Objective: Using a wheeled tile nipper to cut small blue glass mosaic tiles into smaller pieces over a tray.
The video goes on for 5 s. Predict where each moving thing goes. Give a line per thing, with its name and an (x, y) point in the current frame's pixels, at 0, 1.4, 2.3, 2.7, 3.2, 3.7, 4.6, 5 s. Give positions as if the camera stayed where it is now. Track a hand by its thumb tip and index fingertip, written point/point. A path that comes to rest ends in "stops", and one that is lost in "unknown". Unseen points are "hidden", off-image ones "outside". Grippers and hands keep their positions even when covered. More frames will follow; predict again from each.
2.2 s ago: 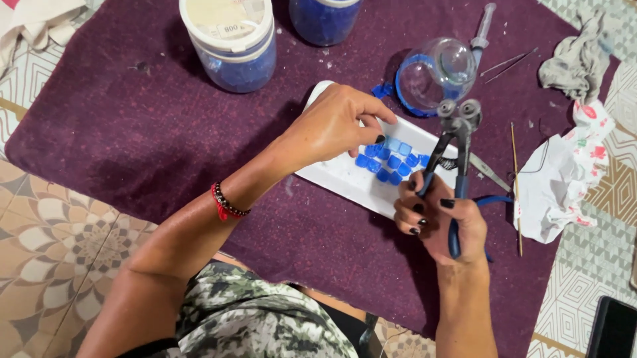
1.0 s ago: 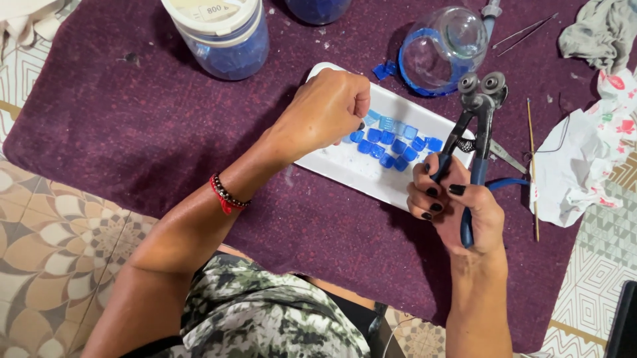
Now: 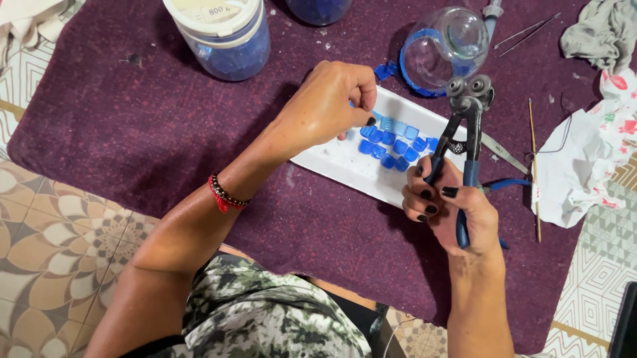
wheeled tile nipper with blue handles: (462, 139) (421, 154) (414, 157) (417, 155) (416, 157) (413, 158) stops
small blue glass tile: (374, 116) (398, 107) (398, 107) (398, 107) (401, 108) (397, 110) stops
left hand: (364, 116)/(365, 115) (396, 109)/(400, 97) (393, 110)/(399, 99) (396, 105)/(401, 96) (403, 108)/(402, 96) (393, 116)/(398, 99) (393, 114)/(395, 97) (393, 110)/(396, 97)
right hand: (446, 195)/(427, 178) (418, 213)/(394, 187) (406, 215)/(385, 193) (411, 209)/(390, 192) (417, 218)/(387, 193) (415, 221)/(387, 200) (409, 214)/(388, 198) (415, 219)/(388, 201)

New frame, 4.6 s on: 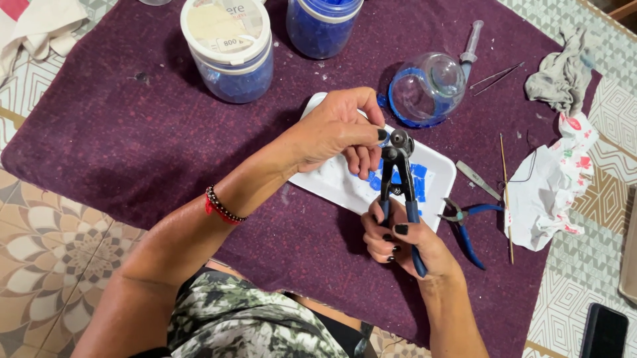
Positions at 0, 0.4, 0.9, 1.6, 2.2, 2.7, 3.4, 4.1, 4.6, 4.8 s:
right hand: (395, 234)/(376, 219) (400, 239)/(375, 222) (399, 239)/(372, 220) (398, 235)/(376, 221) (395, 239)/(374, 224) (402, 241)/(367, 219) (394, 247)/(366, 223) (398, 259)/(359, 226) (396, 256)/(359, 221) (395, 258)/(356, 220)

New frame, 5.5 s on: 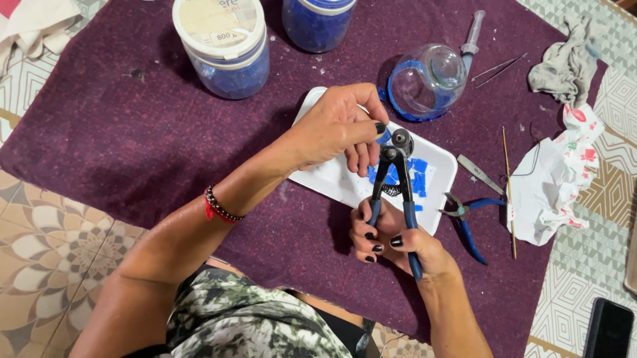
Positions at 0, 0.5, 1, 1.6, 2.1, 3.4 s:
wheeled tile nipper with blue handles: (393, 183) (394, 183) (394, 186) (390, 186) (392, 184) (416, 173)
left hand: (383, 133)/(390, 124) (381, 134)/(389, 125) (376, 136)/(387, 125) (374, 135)/(383, 126) (373, 133)/(381, 125) (380, 130)/(394, 111)
right hand: (394, 252)/(362, 217) (396, 254)/(364, 218) (397, 255)/(364, 221) (390, 252)/(363, 221) (388, 241)/(371, 223) (419, 226)/(393, 206)

